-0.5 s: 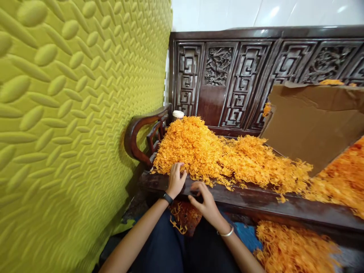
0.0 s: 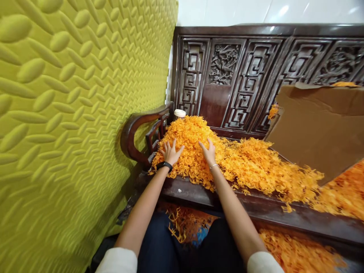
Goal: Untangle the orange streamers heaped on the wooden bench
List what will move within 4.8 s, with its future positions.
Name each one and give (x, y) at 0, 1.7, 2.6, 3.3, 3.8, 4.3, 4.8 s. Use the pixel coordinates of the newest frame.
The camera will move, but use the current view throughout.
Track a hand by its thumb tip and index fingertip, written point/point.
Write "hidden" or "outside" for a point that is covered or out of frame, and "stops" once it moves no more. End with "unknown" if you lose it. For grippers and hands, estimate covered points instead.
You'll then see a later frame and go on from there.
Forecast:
left hand: (184, 146)/(176, 139) (173, 137)/(174, 134) (181, 139)/(181, 139) (184, 138)/(182, 136) (180, 138)/(181, 140) (183, 141)/(189, 140) (175, 143)/(180, 140)
right hand: (200, 142)/(207, 138) (203, 138)/(206, 136) (200, 139)/(204, 139) (202, 139)/(207, 138) (208, 138)/(205, 136) (204, 140)/(198, 135) (210, 143)/(207, 138)

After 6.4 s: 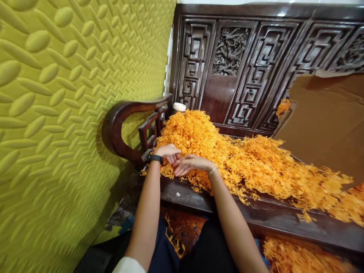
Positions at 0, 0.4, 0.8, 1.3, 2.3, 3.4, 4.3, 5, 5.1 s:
bunch of orange streamers: (268, 168) (268, 168) (268, 168) (268, 168) (268, 168) (268, 168) (268, 168) (278, 160) (277, 162)
left hand: (182, 155)/(182, 157) (177, 152)/(176, 156) (174, 152)/(174, 156) (175, 143)/(175, 147) (184, 146)/(180, 146) (184, 161)/(180, 164) (210, 189)/(206, 191) (231, 202)/(237, 195) (247, 187)/(249, 162)
right hand: (177, 162)/(174, 169) (177, 165)/(173, 176) (169, 163)/(167, 166) (172, 159)/(171, 160) (164, 173)/(155, 167) (165, 262)/(164, 244) (247, 174)/(252, 159) (295, 130)/(292, 132) (287, 133)/(289, 135)

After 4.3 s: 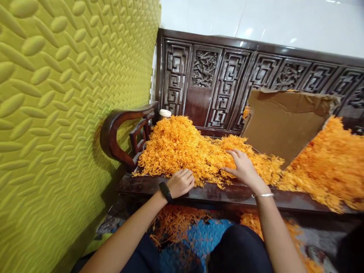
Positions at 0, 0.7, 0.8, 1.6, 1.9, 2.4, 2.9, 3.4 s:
bunch of orange streamers: (242, 158) (243, 154) (242, 155) (246, 150) (245, 144) (246, 140) (253, 147) (249, 142)
left hand: (194, 180)/(191, 183) (210, 188)/(213, 182) (220, 175)/(220, 155) (231, 124)/(234, 123) (229, 128)/(224, 118) (240, 142)/(217, 122) (239, 136)/(241, 123) (232, 130)/(231, 134)
right hand: (220, 165)/(223, 154) (248, 130)/(247, 131) (244, 132)/(245, 134) (241, 143)/(242, 134) (251, 124)/(248, 119) (251, 110)/(249, 106) (253, 101)/(256, 100) (262, 101)/(261, 101)

